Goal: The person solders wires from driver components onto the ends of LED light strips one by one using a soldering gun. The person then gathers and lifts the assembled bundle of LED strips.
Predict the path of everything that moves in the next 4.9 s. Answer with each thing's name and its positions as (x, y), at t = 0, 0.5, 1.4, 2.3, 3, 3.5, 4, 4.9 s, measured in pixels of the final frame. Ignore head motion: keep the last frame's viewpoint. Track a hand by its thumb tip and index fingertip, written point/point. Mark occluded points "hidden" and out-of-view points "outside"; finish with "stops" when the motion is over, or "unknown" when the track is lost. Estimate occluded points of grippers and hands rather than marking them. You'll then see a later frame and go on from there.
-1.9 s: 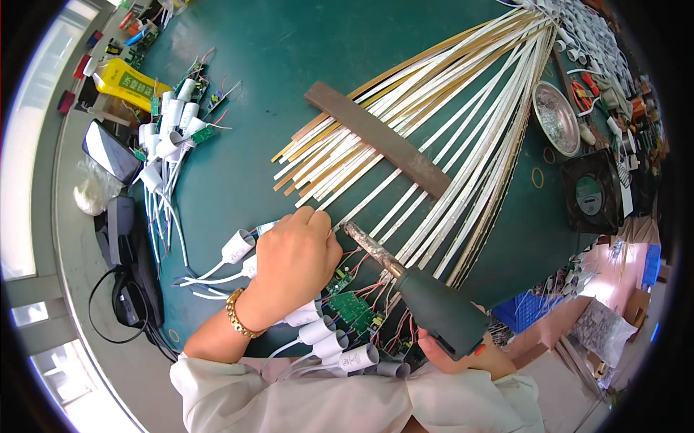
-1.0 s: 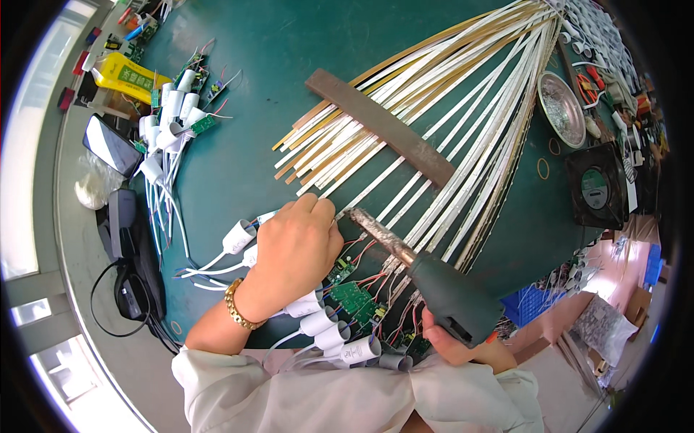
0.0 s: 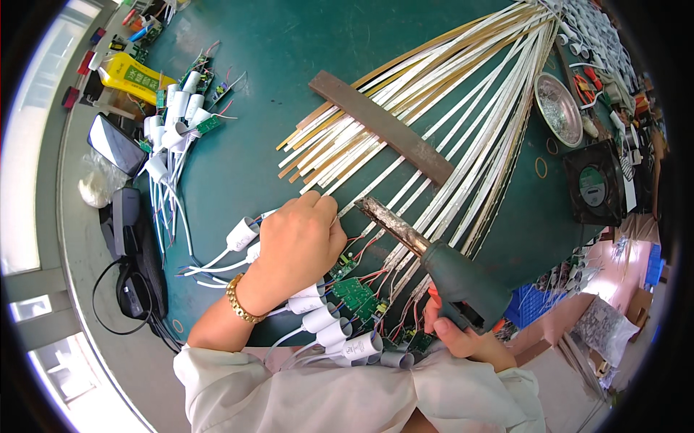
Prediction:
dark green soldering gun: (451, 273) (460, 282) (440, 293) (450, 294) (459, 270) (550, 268) (563, 268) (559, 279)
green driver board with white cap: (309, 298) (308, 278) (311, 287) (308, 296) (308, 294) (308, 291) (306, 281) hidden
left hand: (330, 221)/(324, 223) (326, 232)/(325, 215) (327, 224)/(327, 222) (331, 223)/(330, 221) (333, 221)/(333, 219) (330, 219)/(331, 218) (317, 228)/(327, 202) (368, 267)/(372, 231)
right hand: (426, 327)/(426, 288) (431, 333)/(429, 292) (435, 322)/(435, 318) (431, 330)/(430, 314) (429, 323)/(430, 288) (516, 305)/(522, 261) (531, 285)/(537, 247) (521, 296)/(532, 255)

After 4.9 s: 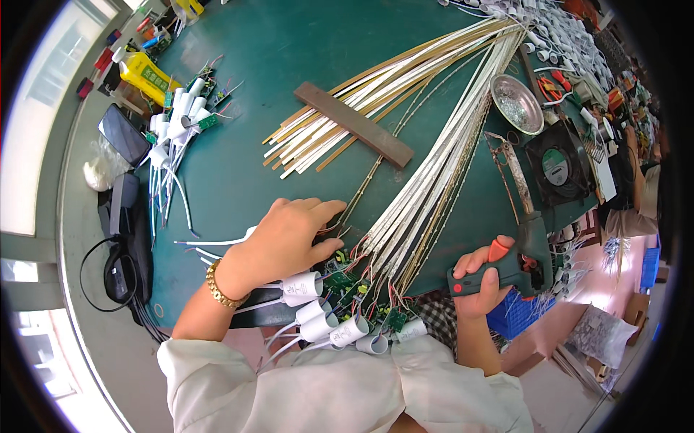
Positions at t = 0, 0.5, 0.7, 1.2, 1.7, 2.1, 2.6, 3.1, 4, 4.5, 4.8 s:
dark green soldering gun: (530, 251) (529, 247) (526, 247) (523, 247) (522, 249) (525, 247) (443, 301) (434, 288) (414, 284) (410, 283) (426, 287)
left hand: (339, 244)/(342, 212) (333, 244)/(330, 237) (320, 236)/(319, 233) (334, 239)/(342, 219) (309, 225)/(314, 214) (309, 215)/(315, 215) (316, 219)/(319, 212) (317, 224)/(320, 215) (315, 225)/(321, 215) (310, 229)/(319, 216) (309, 235)/(320, 214)
right hand: (493, 271)/(500, 232) (488, 271)/(497, 231) (486, 273)/(496, 231) (481, 273)/(492, 234) (480, 273)/(491, 235) (483, 275)/(494, 237) (421, 324)/(415, 306) (421, 306)/(405, 299) (406, 329)/(395, 300) (409, 324)/(396, 294) (409, 325)/(403, 310)

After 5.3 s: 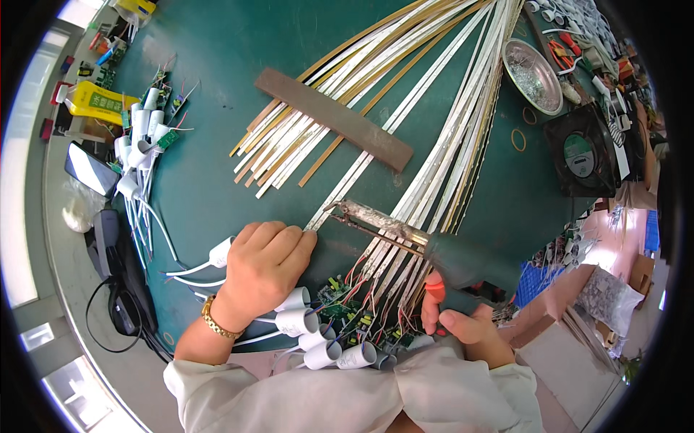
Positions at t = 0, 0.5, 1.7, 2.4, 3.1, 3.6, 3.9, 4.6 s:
dark green soldering gun: (455, 258) (479, 226) (499, 251) (615, 204) (599, 143) stops
flat brown metal bar: (334, 117) (334, 117) (334, 117) (334, 117) (334, 117) (334, 117) (317, 107) (321, 103)
white LED strip pair: (398, 115) (397, 115) (400, 109) (422, 82) (434, 70) (419, 88) (430, 76) hidden
left hand: (302, 253)/(309, 236) (301, 249)/(308, 237) (309, 245)/(310, 219) (364, 260)/(356, 203) (349, 236)/(348, 199) (356, 223)/(361, 196) (356, 226)/(360, 206) (392, 273)/(395, 217)
right hand: (439, 319)/(425, 281) (471, 290)/(449, 249) (464, 303)/(458, 258) (624, 199)/(611, 182) (610, 135)/(593, 125) (555, 160)/(563, 144) (360, 148)/(348, 101) (477, 209)/(492, 158)

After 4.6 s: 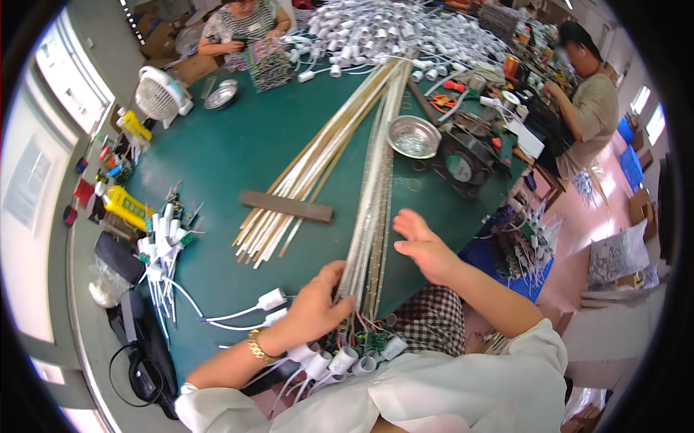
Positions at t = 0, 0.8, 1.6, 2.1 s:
bundle of LED strips with wired drivers: (372, 211) (364, 194) (338, 185) (340, 174)
left hand: (353, 300)/(344, 264) (367, 248)/(365, 246) (342, 299)/(332, 293) (344, 309)/(340, 299)
right hand: (396, 240)/(402, 206) (373, 220)/(370, 226) (369, 91)/(351, 108) (363, 49)/(355, 64)

